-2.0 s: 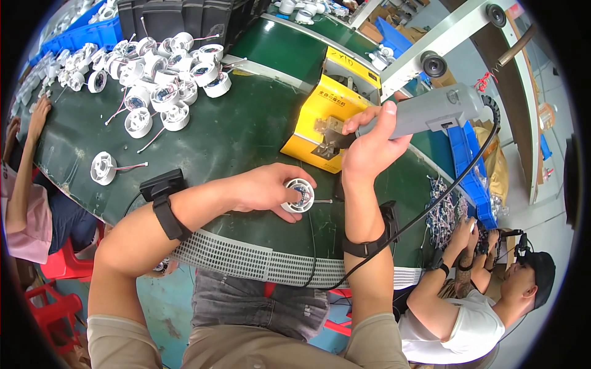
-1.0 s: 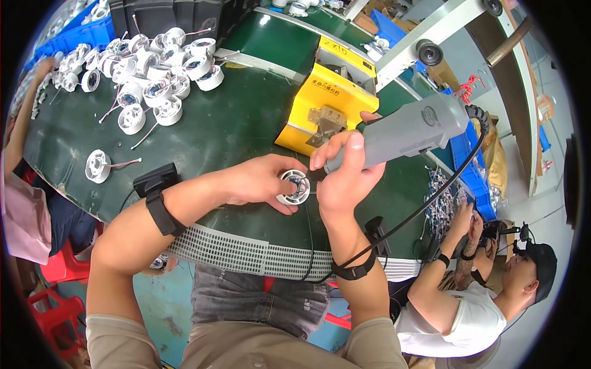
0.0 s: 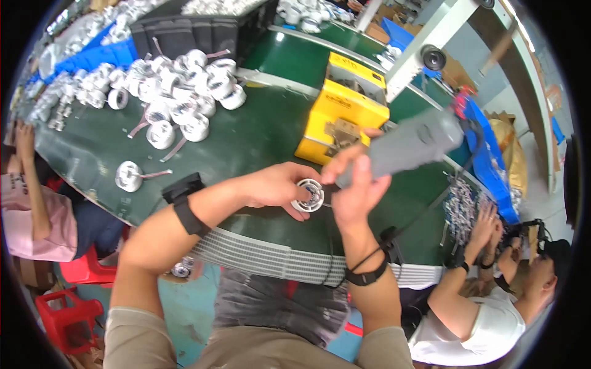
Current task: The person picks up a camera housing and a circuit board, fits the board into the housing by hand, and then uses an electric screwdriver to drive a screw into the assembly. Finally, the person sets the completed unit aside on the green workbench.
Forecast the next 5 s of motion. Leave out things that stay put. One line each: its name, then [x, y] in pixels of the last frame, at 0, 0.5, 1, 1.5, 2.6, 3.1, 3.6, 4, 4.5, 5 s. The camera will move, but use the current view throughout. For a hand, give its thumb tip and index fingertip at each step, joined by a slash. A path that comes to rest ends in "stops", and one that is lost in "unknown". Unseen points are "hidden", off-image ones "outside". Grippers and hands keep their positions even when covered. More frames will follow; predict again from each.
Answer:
grey electric screwdriver: [402, 148] [384, 130] [359, 124] [353, 123] [341, 117] [331, 110] [342, 116] [342, 116] [366, 117] [424, 114]
white round camera housing: hidden hidden hidden hidden hidden [442, 191] [428, 183] [346, 211] [319, 208] [321, 208]
left hand: [310, 195]/[321, 189] [212, 109]/[207, 80] [224, 103]/[225, 78] [184, 98]/[192, 81] [236, 123]/[233, 115] [267, 148]/[266, 137] [302, 183]/[308, 181] [335, 219]/[337, 187] [328, 207]/[334, 194] [324, 205]/[331, 190]
right hand: [361, 152]/[366, 127] [345, 144]/[359, 126] [329, 142]/[342, 129] [325, 141]/[337, 128] [314, 137]/[331, 122] [317, 136]/[338, 115] [424, 177]/[441, 180] [347, 229]/[359, 187] [317, 144]/[363, 100] [397, 98]/[410, 82]

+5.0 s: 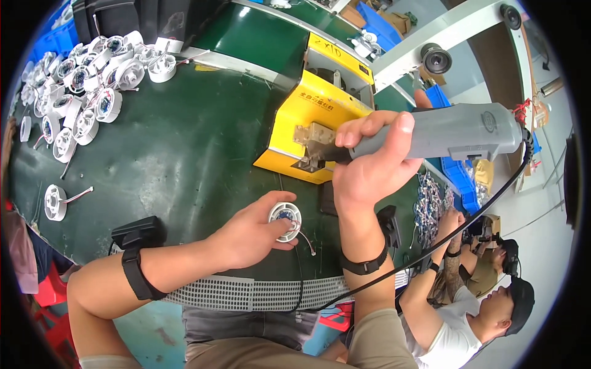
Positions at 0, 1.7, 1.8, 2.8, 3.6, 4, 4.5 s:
grey electric screwdriver: [429, 134] [411, 188] [410, 188] [405, 184] [417, 196] [364, 137] [364, 137]
white round camera housing: [284, 221] [286, 218] [286, 218] [287, 217] [263, 181] hidden hidden
white round camera housing: hidden hidden hidden hidden [407, 193] [407, 193] [381, 188]
left hand: [290, 222]/[296, 200] [291, 219]/[297, 202] [291, 219]/[297, 201] [291, 219]/[296, 204] [261, 189]/[272, 168] [174, 134]/[198, 87] [276, 218]/[282, 198]
right hand: [406, 113]/[416, 88] [380, 183]/[384, 145] [380, 183]/[384, 145] [368, 184]/[374, 143] [407, 225]/[374, 146] [383, 167]/[409, 168] [340, 180]/[399, 159]

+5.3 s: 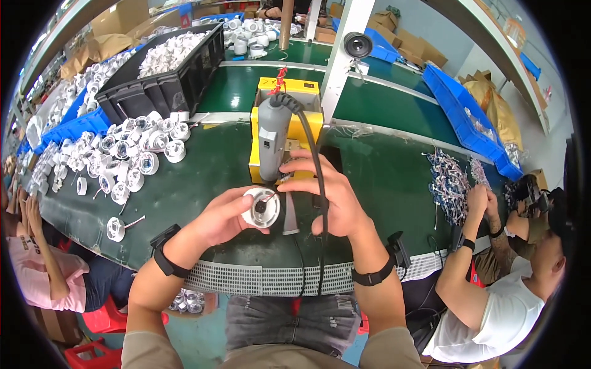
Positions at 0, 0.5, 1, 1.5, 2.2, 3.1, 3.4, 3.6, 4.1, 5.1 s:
grey electric screwdriver: [272, 138] [272, 138] [272, 138] [272, 138] [272, 138] [272, 138] [272, 138] [272, 138] [272, 138] [336, 107]
white round camera housing: [261, 208] [256, 202] [253, 194] [254, 195] [256, 198] [238, 184] [242, 196] [250, 205] [254, 199] [270, 211]
small blue wired circuit board: hidden hidden [298, 208] hidden hidden [275, 190] [264, 208] [256, 205] [255, 199] [272, 211]
left hand: [249, 195]/[275, 194] [241, 175]/[272, 190] [234, 167]/[265, 181] [230, 168]/[261, 177] [239, 173]/[263, 176] [216, 169]/[239, 159] [217, 176]/[247, 167] [232, 188]/[262, 181] [235, 189]/[259, 168] [273, 209]/[279, 199]
right hand: [308, 233]/[285, 185] [283, 210]/[280, 195] [283, 193]/[282, 200] [270, 198]/[272, 207] [264, 200]/[271, 197] [273, 195]/[274, 174] [266, 207]/[262, 198] [263, 212]/[261, 202] [261, 204]/[267, 181] [312, 110]/[333, 90]

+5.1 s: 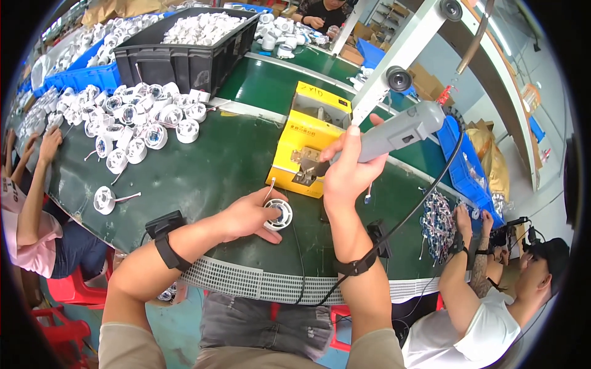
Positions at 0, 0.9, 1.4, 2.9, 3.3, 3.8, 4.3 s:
grey electric screwdriver: [388, 137] [378, 142] [358, 170] [321, 143] stops
white round camera housing: [277, 214] [278, 210] [278, 210] hidden hidden hidden [169, 150]
white round camera housing: hidden hidden hidden [334, 162] [293, 181] [256, 198] [250, 186]
small blue wired circuit board: [278, 214] [279, 210] [279, 210] hidden hidden hidden [169, 149]
small blue wired circuit board: [368, 198] [368, 198] [368, 198] [332, 194] [320, 205] [298, 223] [284, 219]
left hand: [281, 213]/[286, 204] [280, 205]/[286, 200] [280, 204]/[288, 201] [248, 187]/[246, 185] [254, 183]/[269, 188] [253, 187]/[268, 184] [247, 167]/[269, 177]
right hand: [352, 129]/[372, 115] [340, 139]/[354, 128] [315, 171]/[334, 150] [340, 167]/[348, 169] [297, 194]/[308, 164] [288, 210]/[279, 191] [281, 193]/[282, 182]

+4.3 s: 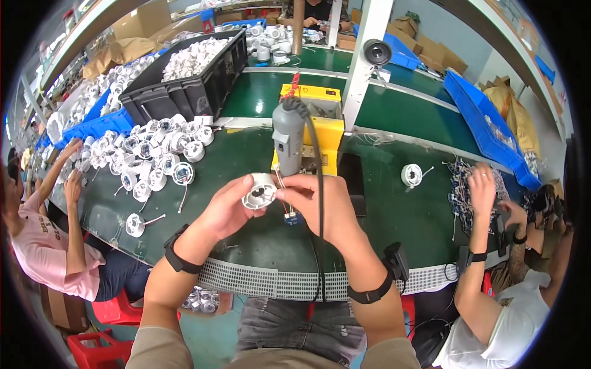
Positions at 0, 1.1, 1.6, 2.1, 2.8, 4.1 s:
grey electric screwdriver: [288, 138] [288, 138] [288, 138] [288, 138] [288, 138] [363, 107]
white round camera housing: [260, 192] [256, 185] [253, 188] [265, 197] [267, 196] [289, 212]
small blue wired circuit board: [292, 218] hidden [267, 196] [270, 195] [270, 195] [291, 212]
left hand: [247, 175]/[273, 180] [235, 172]/[250, 163] [236, 199]/[249, 156] [250, 200]/[271, 160] [252, 201]/[275, 169] [293, 207]/[301, 203]
right hand: [282, 194]/[283, 183] [299, 183]/[297, 172] [267, 203]/[270, 185] [270, 201]/[278, 184] [272, 200]/[280, 190] [343, 110]/[358, 83]

